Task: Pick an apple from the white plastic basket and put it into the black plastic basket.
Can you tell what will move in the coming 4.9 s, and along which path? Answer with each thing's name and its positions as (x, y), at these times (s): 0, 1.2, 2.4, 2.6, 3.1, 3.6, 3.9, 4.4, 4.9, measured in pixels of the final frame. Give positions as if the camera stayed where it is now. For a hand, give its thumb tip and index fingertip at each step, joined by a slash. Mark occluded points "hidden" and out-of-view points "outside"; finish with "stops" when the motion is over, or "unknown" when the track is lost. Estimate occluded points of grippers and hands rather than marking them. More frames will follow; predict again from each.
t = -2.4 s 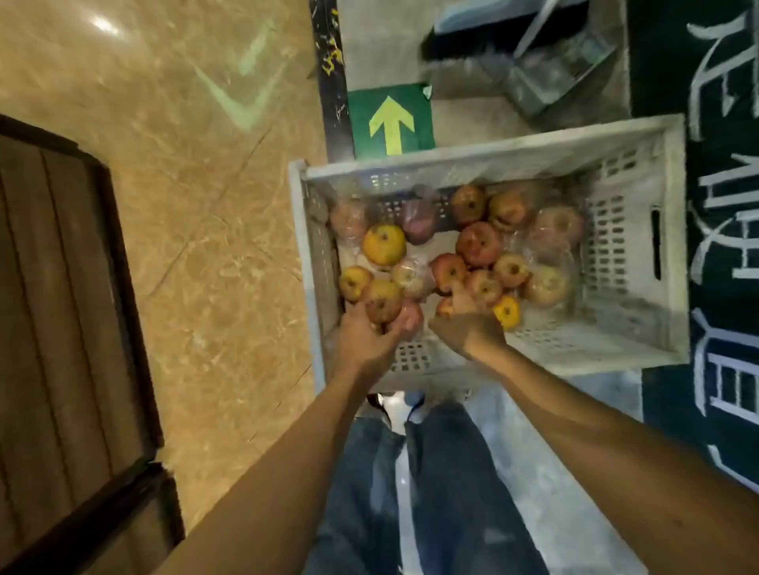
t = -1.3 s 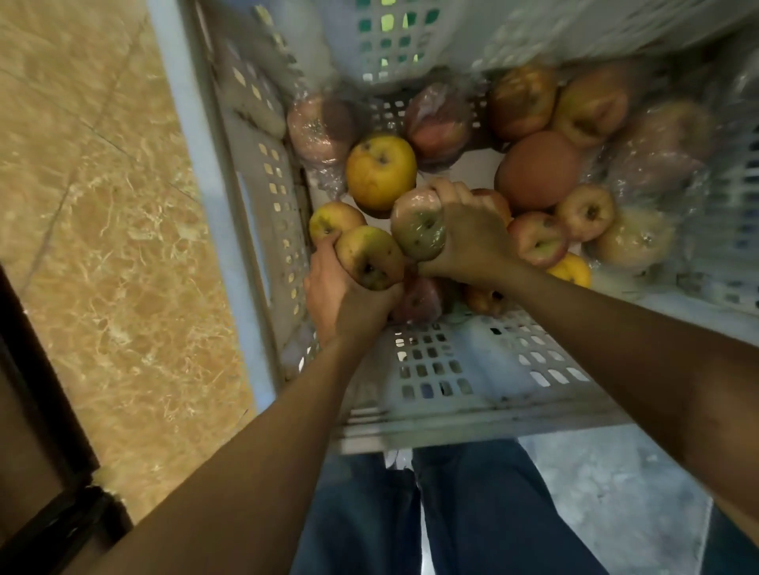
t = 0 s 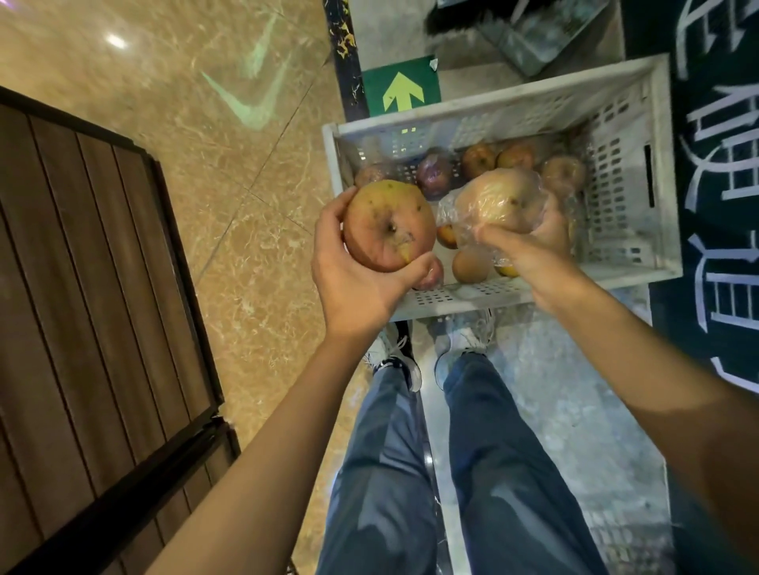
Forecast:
red-orange blemished apple: (389, 225) (374, 210) (386, 245) (387, 244) (389, 257) (387, 251) (393, 249) (387, 229) (349, 246)
large yellow apple: (404, 201) (404, 201) (404, 201) (404, 201) (404, 201) (398, 201) (409, 194) (467, 196) (471, 207)
plastic-wrapped pale apple: (500, 206) (464, 201) (415, 230) stops
left hand: (435, 254)/(361, 193) (365, 199)/(365, 210) (406, 243)/(366, 240) (403, 241)/(366, 241) (402, 249)/(367, 262) (395, 239)/(373, 255) (400, 239)/(384, 250) (389, 217)/(379, 225) (349, 232)/(340, 233)
right hand: (468, 228)/(512, 188) (441, 215)/(491, 182) (407, 249)/(425, 222) (419, 240)/(431, 225) (401, 220)/(428, 195) (394, 217)/(405, 184) (398, 213)/(423, 174) (454, 211)/(483, 173) (528, 194)/(428, 214)

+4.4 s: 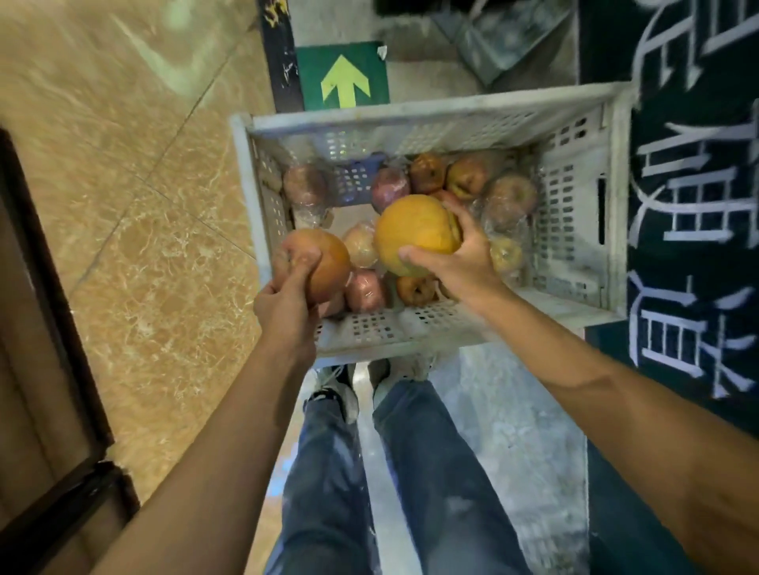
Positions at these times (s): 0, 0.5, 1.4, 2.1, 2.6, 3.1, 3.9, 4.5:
red-orange blemished apple: (313, 264) (247, 307) (201, 310) (207, 307) (196, 299) (157, 321) hidden hidden
large yellow apple: (416, 235) (424, 317) (356, 376) (349, 550) (396, 468) (582, 470) hidden hidden
left hand: (315, 250)/(302, 260) (245, 292)/(236, 286) (186, 292)/(189, 283) (190, 291)/(197, 287) (178, 285)/(184, 278) (150, 299)/(140, 313) unknown
right hand: (399, 248)/(436, 201) (513, 301)/(361, 274) (316, 423)/(385, 244) (471, 426)/(329, 304) (419, 335)/(276, 311) (507, 325)/(321, 334) unknown

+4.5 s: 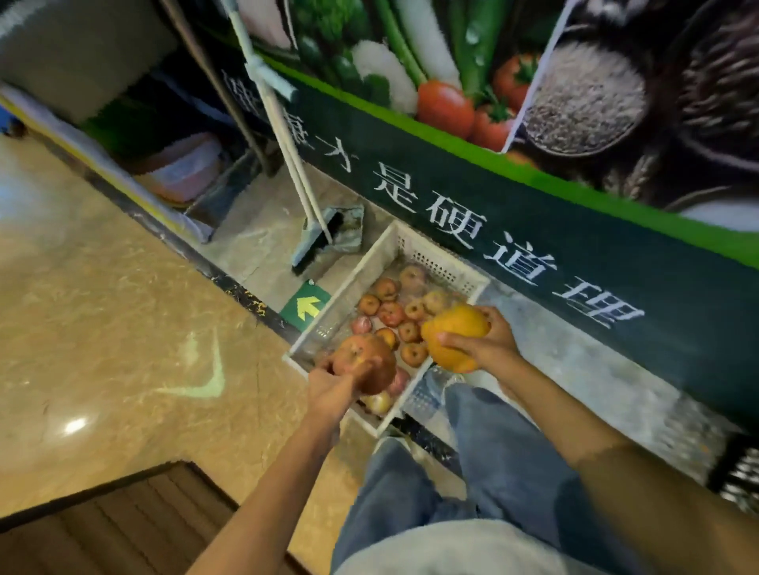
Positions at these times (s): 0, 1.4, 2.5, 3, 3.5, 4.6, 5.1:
red-orange blemished apple: (364, 363) outside outside outside outside outside outside
large yellow apple: (457, 338) outside outside outside outside outside outside
left hand: (377, 361)/(352, 354) outside outside outside outside outside outside
right hand: (435, 337)/(467, 308) outside outside outside outside (758, 504)/outside outside

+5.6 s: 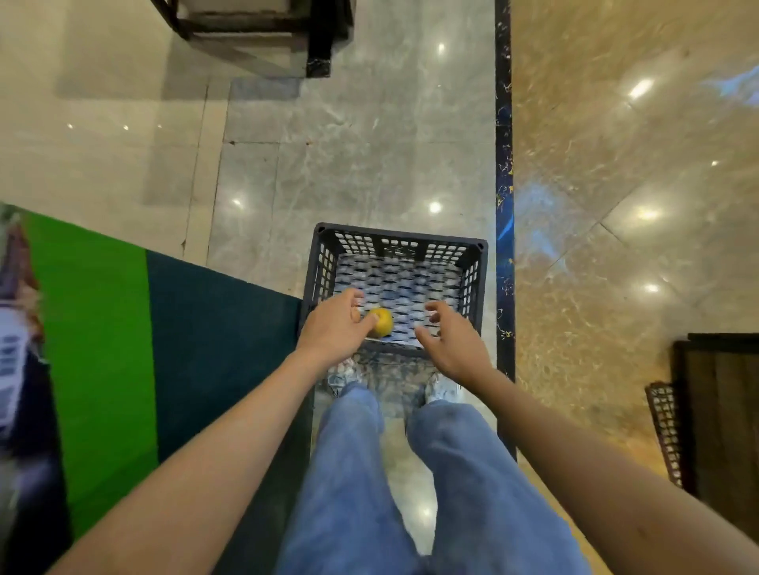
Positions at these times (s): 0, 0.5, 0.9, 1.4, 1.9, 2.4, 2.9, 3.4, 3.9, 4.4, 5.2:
left hand: (378, 310)/(364, 289) (457, 390)/(448, 359) (548, 544)/(551, 500) outside outside outside outside outside outside outside outside
right hand: (413, 323)/(425, 304) (524, 440)/(540, 421) outside outside outside outside outside outside outside outside outside

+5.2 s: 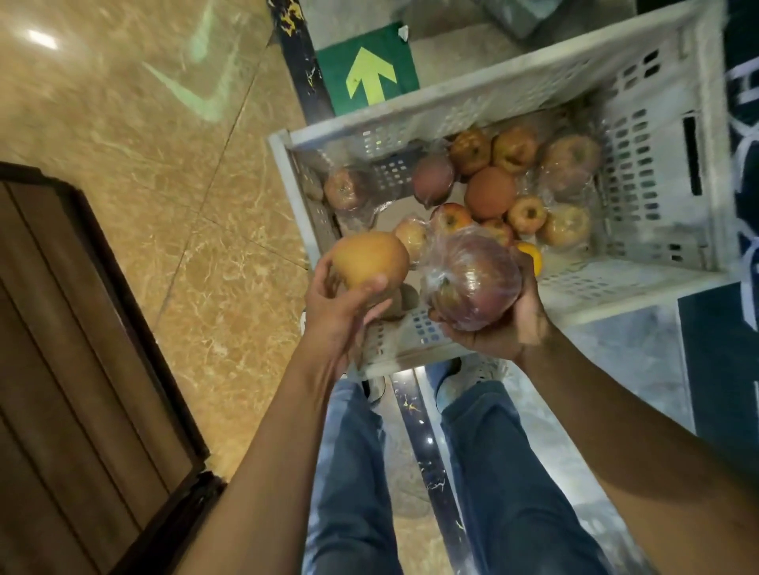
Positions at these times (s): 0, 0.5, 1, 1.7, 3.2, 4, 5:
plastic-wrapped pale apple: (412, 238) (412, 238) (412, 238) (412, 238) (385, 244) (364, 249) (364, 249)
small yellow-green apple: (370, 264) (376, 269) (358, 257) (375, 245) (381, 310) (384, 309) (382, 293)
plastic-wrapped red apple: (472, 280) (490, 298) (444, 282) (415, 280) (423, 280) stops
loosely wrapped pink apple: (347, 190) (347, 190) (347, 190) (347, 190) (347, 190) (347, 190) (421, 216)
left hand: (394, 281)/(357, 243) (411, 292)/(353, 227) (389, 261)/(336, 232) (397, 242)/(372, 245) (396, 295)/(380, 305) (399, 291)/(378, 311) (404, 285)/(379, 292)
right hand: (511, 256)/(429, 276) (528, 266)/(439, 289) (425, 257)/(440, 260) (397, 279)/(437, 267) (377, 260)/(383, 221) (342, 223)/(364, 190) (419, 215)/(415, 218)

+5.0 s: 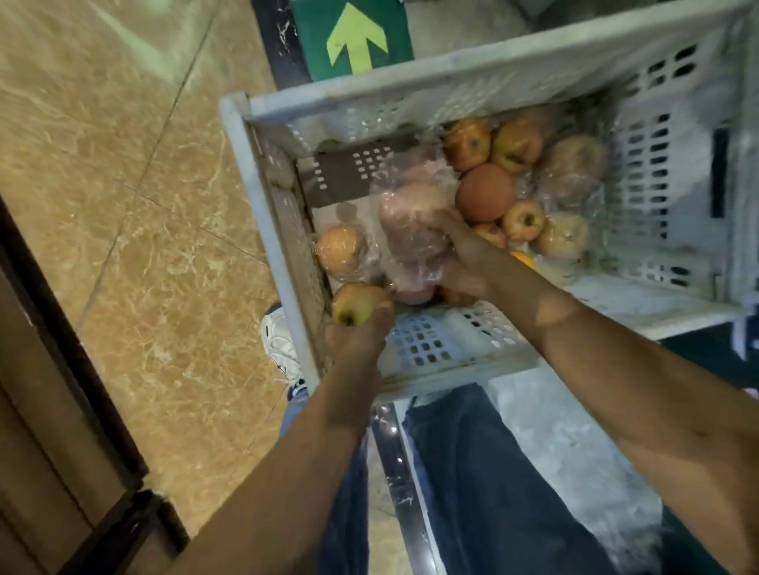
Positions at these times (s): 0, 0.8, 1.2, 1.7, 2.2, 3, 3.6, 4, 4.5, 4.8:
small yellow-green apple: (361, 306) (340, 310) (291, 315) (297, 318) (239, 270) (216, 254) (247, 257) (249, 284) (242, 293) (212, 304)
loosely wrapped pink apple: (415, 219) (531, 266) (612, 280) (568, 290) (440, 235) (332, 168) (326, 193) stops
left hand: (389, 301)/(357, 305) (390, 315)/(330, 307) (328, 322)/(267, 307) (338, 326)/(268, 301) (279, 276)/(208, 258) (239, 254)/(208, 252) (265, 250)/(234, 258) (267, 277)/(241, 290) (258, 290)/(232, 300) (236, 299)/(208, 308)
right hand: (412, 218)/(408, 222) (583, 297)/(452, 272) (523, 370)/(632, 181) (477, 339)/(682, 221) (388, 281)/(472, 190) (307, 203)/(335, 174) (323, 208)/(346, 171) (342, 330)/(369, 300) (334, 319)/(364, 279) (346, 305)/(381, 289)

